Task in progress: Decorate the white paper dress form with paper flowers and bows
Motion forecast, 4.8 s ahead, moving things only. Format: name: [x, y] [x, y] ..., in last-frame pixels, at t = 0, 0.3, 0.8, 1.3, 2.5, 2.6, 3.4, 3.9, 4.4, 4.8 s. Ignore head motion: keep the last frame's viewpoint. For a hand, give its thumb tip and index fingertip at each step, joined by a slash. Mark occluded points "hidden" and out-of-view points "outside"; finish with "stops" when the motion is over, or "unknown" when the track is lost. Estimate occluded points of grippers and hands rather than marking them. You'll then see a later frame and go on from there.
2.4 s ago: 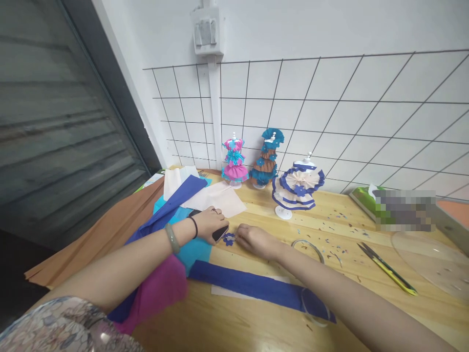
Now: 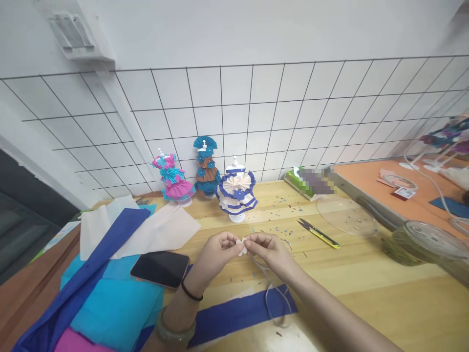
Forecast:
small white paper flower: [243, 246] [240, 245] [239, 250] [242, 256] [248, 268] [248, 268] [252, 270] [250, 261] [252, 256] [249, 256]
yellow and black thread snips: [320, 234] [320, 234] [318, 233] [292, 246] [272, 272] [272, 272] [276, 270] [333, 261] [338, 273] [338, 273]
left hand: [247, 245]/[241, 247] [244, 243]/[238, 247] [243, 244]/[240, 252] [248, 252]/[246, 259] [253, 272]/[253, 275] [253, 273]/[253, 276] [257, 273]/[256, 278] [256, 266]/[256, 254] [252, 257]/[246, 235] [251, 255]/[245, 233]
right hand: [244, 242]/[242, 247] [258, 237]/[251, 233] [326, 244]/[318, 237] [292, 244]/[288, 255] [274, 277]/[282, 292] [274, 277]/[283, 292] [276, 271]/[285, 291] [330, 263]/[332, 260] [290, 260]/[284, 252] [254, 255]/[253, 257]

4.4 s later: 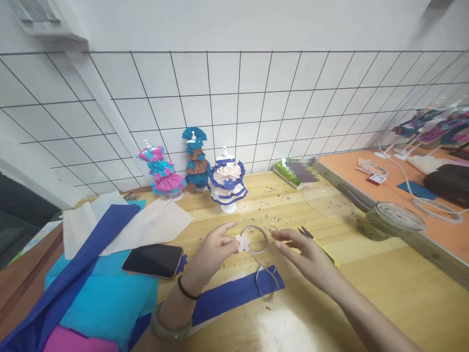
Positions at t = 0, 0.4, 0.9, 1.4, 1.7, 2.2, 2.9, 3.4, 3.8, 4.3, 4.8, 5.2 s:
small white paper flower: [243, 242] [240, 241] [240, 236] [243, 236] [241, 239] [242, 235] [240, 235] [240, 236] [237, 232] stops
left hand: [243, 242]/[237, 223] [241, 240]/[236, 221] [240, 236]/[232, 218] [238, 233]/[232, 219] [240, 236]/[231, 218] [239, 235]/[230, 218] [240, 236]/[231, 218] [240, 237]/[232, 218] [239, 234]/[230, 217] [240, 233]/[242, 238] stops
right hand: [277, 242]/[273, 236] [244, 240]/[244, 242] [245, 241]/[243, 232] [246, 235]/[246, 220] [243, 240]/[243, 222] [244, 236]/[244, 220] [242, 237]/[243, 220] [242, 236]/[242, 219] [239, 236]/[238, 226] [240, 236]/[237, 230] stops

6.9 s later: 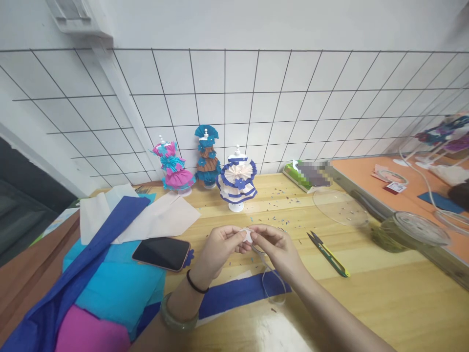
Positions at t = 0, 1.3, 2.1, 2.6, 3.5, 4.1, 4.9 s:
left hand: [248, 232]/[251, 239] [243, 227]/[251, 240] [237, 221]/[245, 233] [237, 220]/[246, 236] [252, 246]/[252, 242] [249, 234]/[251, 239] [251, 233]/[254, 239]
right hand: [252, 234]/[248, 231] [256, 240]/[244, 234] [258, 245]/[242, 232] [258, 244]/[241, 233] [254, 238]/[246, 230] stops

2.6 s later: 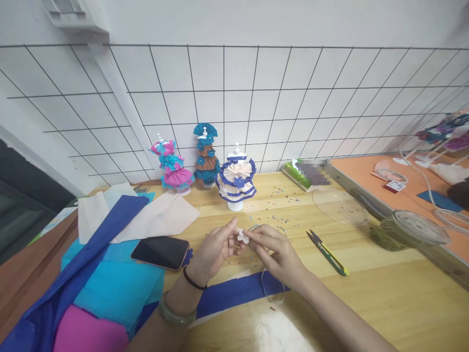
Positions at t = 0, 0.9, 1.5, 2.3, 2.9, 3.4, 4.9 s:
left hand: [236, 219]/[245, 235] [251, 245]/[251, 241] [248, 233]/[250, 238] [249, 232]/[253, 238] [248, 231]/[253, 238] [247, 229]/[250, 238] [249, 234]/[255, 237]
right hand: [257, 243]/[240, 233] [253, 237]/[245, 230] [253, 236]/[248, 225] [251, 237]/[244, 229] [256, 243]/[244, 228] [252, 244]/[240, 232] [259, 240]/[249, 232]

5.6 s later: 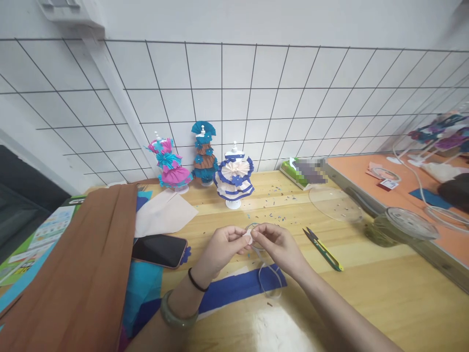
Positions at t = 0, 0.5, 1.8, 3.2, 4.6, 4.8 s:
right hand: [252, 233]/[251, 238] [251, 234]/[247, 231] [249, 239]/[243, 229] [251, 235]/[246, 225] [252, 236]/[254, 217] [253, 241]/[252, 218]

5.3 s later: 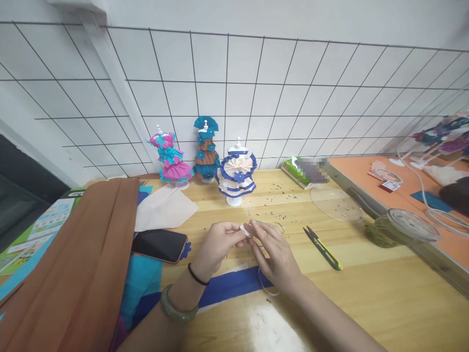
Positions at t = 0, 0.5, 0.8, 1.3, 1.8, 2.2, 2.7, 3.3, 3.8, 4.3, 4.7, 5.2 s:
left hand: [251, 231]/[253, 236] [253, 231]/[253, 236] [254, 232]/[252, 232] [253, 231]/[252, 233] [251, 229]/[253, 233] [250, 229]/[253, 234] [252, 231]/[251, 236] [253, 229]/[254, 234] [250, 228]/[254, 231] [252, 230]/[253, 233] [252, 235]/[248, 222] [253, 232]/[245, 216]
right hand: [255, 244]/[249, 223] [256, 230]/[255, 213] [255, 231]/[253, 214] [254, 230]/[256, 212] [256, 236]/[255, 217] [256, 242]/[246, 226] [256, 231]/[256, 215] [256, 235]/[256, 216] [254, 242]/[246, 224] [255, 231]/[255, 214] [258, 227]/[256, 213] [253, 229]/[252, 211]

